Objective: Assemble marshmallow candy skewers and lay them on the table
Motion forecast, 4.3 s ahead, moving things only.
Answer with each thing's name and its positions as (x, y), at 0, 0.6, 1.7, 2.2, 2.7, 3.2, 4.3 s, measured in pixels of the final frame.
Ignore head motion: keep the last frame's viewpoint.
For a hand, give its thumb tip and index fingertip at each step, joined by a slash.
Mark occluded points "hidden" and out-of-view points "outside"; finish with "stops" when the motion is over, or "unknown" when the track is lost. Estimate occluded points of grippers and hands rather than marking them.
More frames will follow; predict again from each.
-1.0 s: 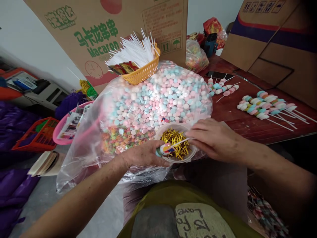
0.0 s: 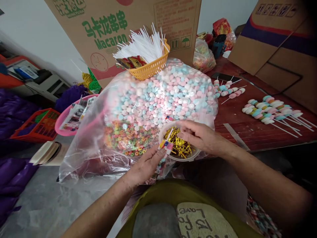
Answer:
pastel marshmallow skewer: (161, 151) (155, 169) (154, 146) (155, 149) (155, 152) (155, 156) (161, 163)
clear printed candy wrapper: (163, 149) (154, 171) (154, 146) (155, 150) (155, 153) (155, 158) (160, 167)
left hand: (167, 148)/(171, 154) (169, 156)/(170, 166) (163, 142)/(164, 147) (171, 158)/(174, 159) (162, 149)/(162, 150) (162, 150)/(163, 152) (164, 149)/(168, 157)
right hand: (177, 137)/(176, 137) (168, 143)/(171, 151) (178, 140)/(170, 139) (177, 157)/(183, 166) (183, 142)/(183, 145) (181, 139)/(182, 145) (163, 152)/(169, 158)

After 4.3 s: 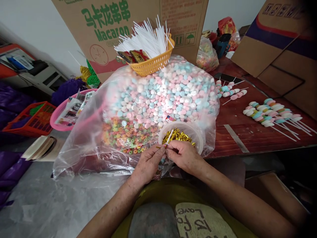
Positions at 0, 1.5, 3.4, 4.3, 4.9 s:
pastel marshmallow skewer: (161, 163) (100, 167) hidden hidden hidden
clear printed candy wrapper: (160, 167) (96, 166) hidden hidden hidden
pastel marshmallow skewer: (261, 118) (261, 118) (261, 118) (261, 118) (247, 116)
clear printed candy wrapper: hidden hidden (166, 103) (192, 134) (175, 130)
right hand: (164, 151)/(170, 158) (129, 158)/(130, 164) (294, 171)/(292, 154) (200, 131)/(195, 139) (265, 124)/(259, 128)

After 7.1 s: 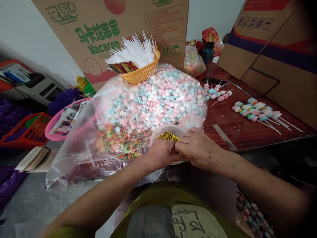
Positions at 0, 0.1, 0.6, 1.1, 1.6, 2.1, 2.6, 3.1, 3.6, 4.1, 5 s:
pastel marshmallow skewer: (166, 158) (164, 160) (155, 167) (147, 169) (137, 185) (138, 161) (141, 161) (147, 157) (148, 167) (141, 174) (148, 138)
clear printed candy wrapper: (161, 158) (160, 160) (157, 167) (150, 168) (140, 185) (141, 161) (144, 161) (151, 157) (151, 168) (145, 174) (151, 138)
gold twist tie: hidden hidden hidden hidden hidden hidden hidden (161, 139) (151, 148) hidden hidden
left hand: (184, 158)/(179, 152) (178, 158)/(179, 135) (171, 154)/(167, 165) (164, 162)/(160, 170) (166, 182)/(159, 185) (149, 153)/(151, 158) (153, 149)/(153, 153) (158, 141)/(158, 142) (156, 151)/(159, 154) (152, 165)/(155, 162) (146, 144)/(144, 135)
right hand: (180, 150)/(182, 153) (179, 149)/(182, 153) (173, 147)/(166, 147) (158, 152)/(162, 159) (165, 176)/(157, 169) (169, 140)/(171, 146) (176, 137)/(178, 143) (163, 144)/(169, 152) (157, 150)/(164, 157) (153, 167)/(149, 172) (156, 141)/(158, 148)

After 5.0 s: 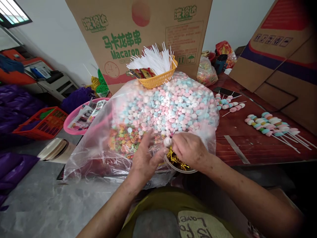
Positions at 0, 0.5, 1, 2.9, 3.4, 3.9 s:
clear plastic tub of gold twist ties: (183, 156) (183, 156) (183, 156) (188, 154) (199, 146) (197, 145)
pastel marshmallow skewer: (167, 141) (147, 158) (137, 184) hidden hidden hidden
clear printed candy wrapper: (167, 141) (149, 156) (137, 187) hidden hidden hidden
clear printed candy wrapper: hidden hidden hidden hidden (167, 146) (183, 148)
left hand: (165, 147)/(160, 138) (118, 138)/(146, 144) (110, 147)/(128, 170) (187, 156)/(191, 152) (166, 152)/(164, 149) (180, 156)/(180, 160)
right hand: (173, 145)/(174, 153) (148, 154)/(153, 162) (146, 159)/(149, 165) (198, 156)/(199, 144) (213, 147)/(210, 141) unknown

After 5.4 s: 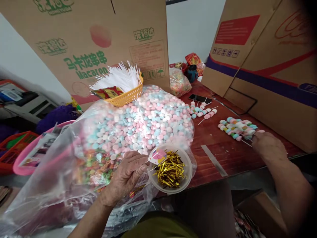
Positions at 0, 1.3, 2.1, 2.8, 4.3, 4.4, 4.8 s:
pastel marshmallow skewer: hidden (163, 186) (162, 184) (162, 189) (153, 190) stops
clear printed candy wrapper: (156, 157) (147, 187) (151, 182) (151, 194) (135, 193) stops
left hand: (145, 167)/(155, 161) (148, 209)/(147, 180) (154, 189)/(147, 178) (152, 211)/(159, 186) (127, 215)/(133, 208) (127, 215)/(132, 209) (136, 210)/(139, 200)

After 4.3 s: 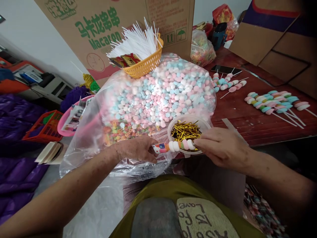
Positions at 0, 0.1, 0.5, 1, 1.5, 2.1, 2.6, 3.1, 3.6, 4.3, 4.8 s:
pastel marshmallow skewer: (178, 146) (178, 146) (179, 146) (183, 137) (180, 148) (172, 144) (167, 142) (168, 148) (173, 145) (163, 155) (161, 164)
clear printed candy wrapper: (160, 149) (161, 149) (161, 147) (167, 141) (174, 150) (169, 145) (166, 142) (166, 149) (173, 145) (163, 155) (160, 167)
left hand: (156, 162)/(159, 159) (156, 162)/(159, 160) (164, 159)/(165, 154) (160, 138)/(161, 138) (180, 162)/(177, 150) (177, 161)/(185, 131) (155, 139)/(154, 140) (171, 165)/(172, 152) (181, 160)/(181, 142) (172, 144)/(173, 153) (173, 155)/(170, 164)
right hand: (199, 146)/(198, 150) (203, 146)/(197, 149) (201, 146)/(198, 150) (198, 136)/(200, 144) (194, 149)/(193, 154) (184, 147)/(186, 153) (199, 144)/(201, 150) (199, 145)/(200, 151) (187, 143)/(190, 150) (178, 139)/(178, 136) (168, 148)/(169, 153)

